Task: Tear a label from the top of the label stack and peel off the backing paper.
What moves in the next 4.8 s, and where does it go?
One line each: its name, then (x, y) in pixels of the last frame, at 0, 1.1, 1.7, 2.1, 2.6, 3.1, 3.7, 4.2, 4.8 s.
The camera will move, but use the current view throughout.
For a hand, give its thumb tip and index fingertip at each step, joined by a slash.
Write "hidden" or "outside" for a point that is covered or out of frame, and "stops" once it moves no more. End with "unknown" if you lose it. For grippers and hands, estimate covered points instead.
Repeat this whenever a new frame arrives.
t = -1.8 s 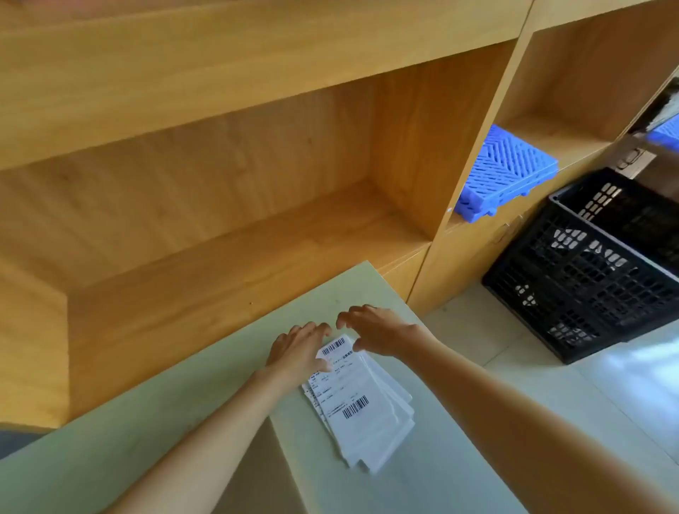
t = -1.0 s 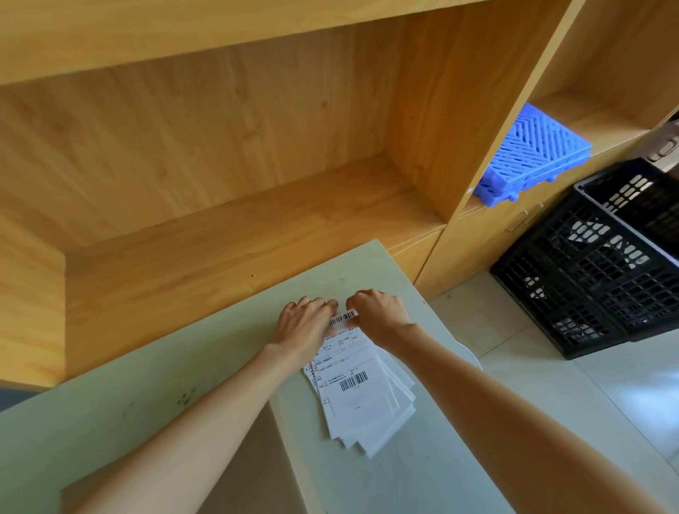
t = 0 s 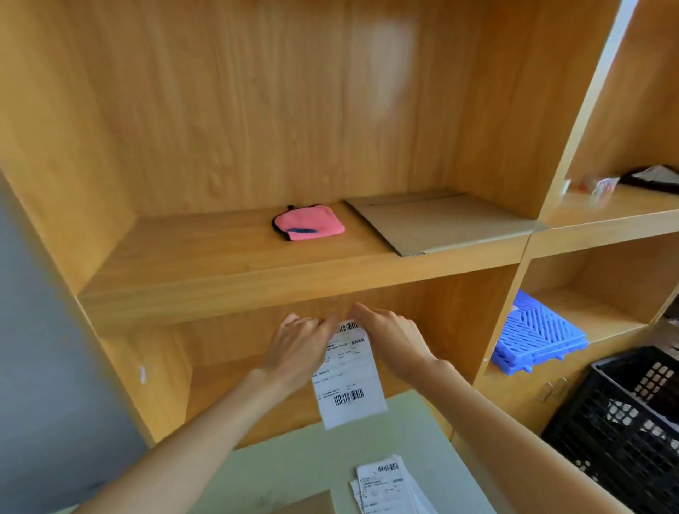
white shipping label with barcodes: (344, 375) (137, 194) (99, 183) (101, 196) (122, 199) (182, 182) (129, 173) (81, 121) (75, 48)
translucent white backing paper: hidden hidden hidden hidden hidden hidden (97, 41) (62, 118) (156, 212)
left hand: (317, 334)/(329, 333) (196, 117)/(193, 122) (172, 109)/(171, 95) (168, 130)/(175, 105) (169, 135)/(162, 122) (174, 118)/(152, 106) (133, 100)/(118, 47) (84, 54)/(128, 27) outside
right hand: (367, 328)/(355, 320) (241, 96)/(227, 107) (215, 84)/(204, 101) (214, 106)/(194, 118) (207, 107)/(189, 121) (228, 95)/(240, 127) (223, 153)/(237, 169) (225, 198)/(237, 199) (240, 273)/(243, 265)

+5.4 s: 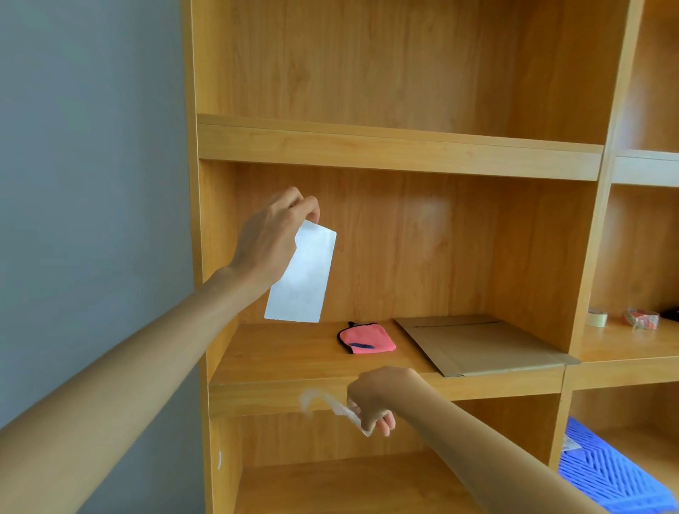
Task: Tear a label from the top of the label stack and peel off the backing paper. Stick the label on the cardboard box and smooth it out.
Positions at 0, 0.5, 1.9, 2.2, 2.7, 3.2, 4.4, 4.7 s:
white shipping label with barcodes: (303, 271) (323, 273) (419, 484) (408, 502) (395, 482) (362, 462) outside outside
translucent white backing paper: (334, 406) (358, 408) outside outside outside stops
left hand: (277, 230)/(309, 220) (299, 235)/(328, 234) (414, 423)/(424, 440) (403, 442)/(415, 460) (400, 437)/(407, 449) (362, 401)/(368, 389) (304, 497)/outside outside
right hand: (369, 425)/(374, 422) (372, 366)/(379, 370) outside outside (426, 467)/(428, 474) (349, 427)/(371, 406) (317, 497)/outside outside

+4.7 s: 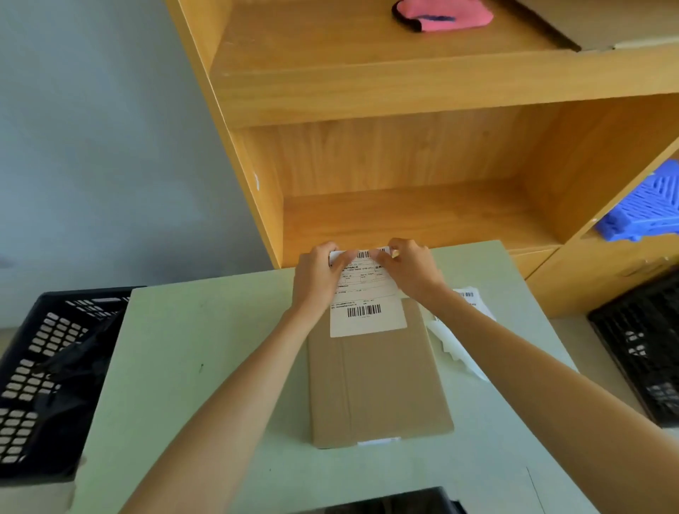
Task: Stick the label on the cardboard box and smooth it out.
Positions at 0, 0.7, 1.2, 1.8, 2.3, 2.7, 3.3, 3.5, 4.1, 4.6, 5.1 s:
white shipping label with barcodes: (364, 293) (368, 353) (375, 361) stops
left hand: (358, 250)/(332, 269) (362, 314)/(340, 329) (366, 317)/(345, 330) (363, 315)/(339, 333) (347, 316)/(325, 329) (364, 326)/(348, 309) (341, 334)/(339, 311) (361, 343)/(343, 318) (364, 356)/(343, 327) (360, 367)/(343, 339) (353, 380)/(345, 349)
right hand: (370, 249)/(390, 264) (371, 314)/(388, 325) (373, 316)/(392, 327) (378, 315)/(402, 322) (393, 312)/(410, 328) (373, 325)/(394, 300) (394, 323)/(395, 303) (373, 334)/(393, 303) (373, 354)/(393, 318) (386, 364)/(399, 333) (395, 379)/(401, 344)

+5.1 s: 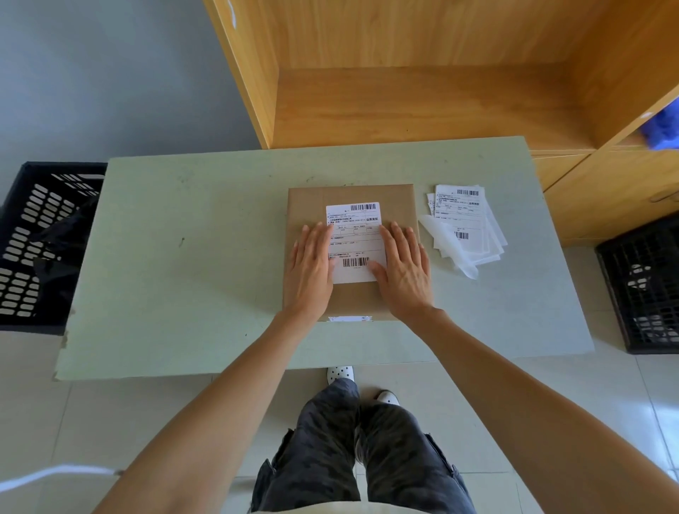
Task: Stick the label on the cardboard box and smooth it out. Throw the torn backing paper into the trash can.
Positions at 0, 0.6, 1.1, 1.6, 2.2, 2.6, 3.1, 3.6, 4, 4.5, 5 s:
translucent white backing paper: (449, 246) (449, 246) (449, 246) (449, 246) (454, 246) (516, 208) (614, 220) (678, 232) (641, 246) (546, 281) (527, 271)
left hand: (331, 258)/(326, 228) (340, 261)/(329, 235) (346, 229)/(370, 235) (422, 188)/(436, 201) (444, 230)/(455, 224) (508, 197)/(505, 197) (611, 218)/(607, 215) (662, 230)/(664, 226) (626, 247)/(638, 242) (544, 290)/(540, 274) (527, 296)/(528, 283)
right hand: (374, 258)/(387, 228) (382, 264)/(391, 233) (431, 241)/(412, 253) (484, 214)/(460, 200) (473, 254)/(456, 241) (527, 212)/(541, 202) (622, 222)/(619, 215) outside (677, 246)/(661, 246) (568, 299)/(554, 287) (559, 286)/(546, 280)

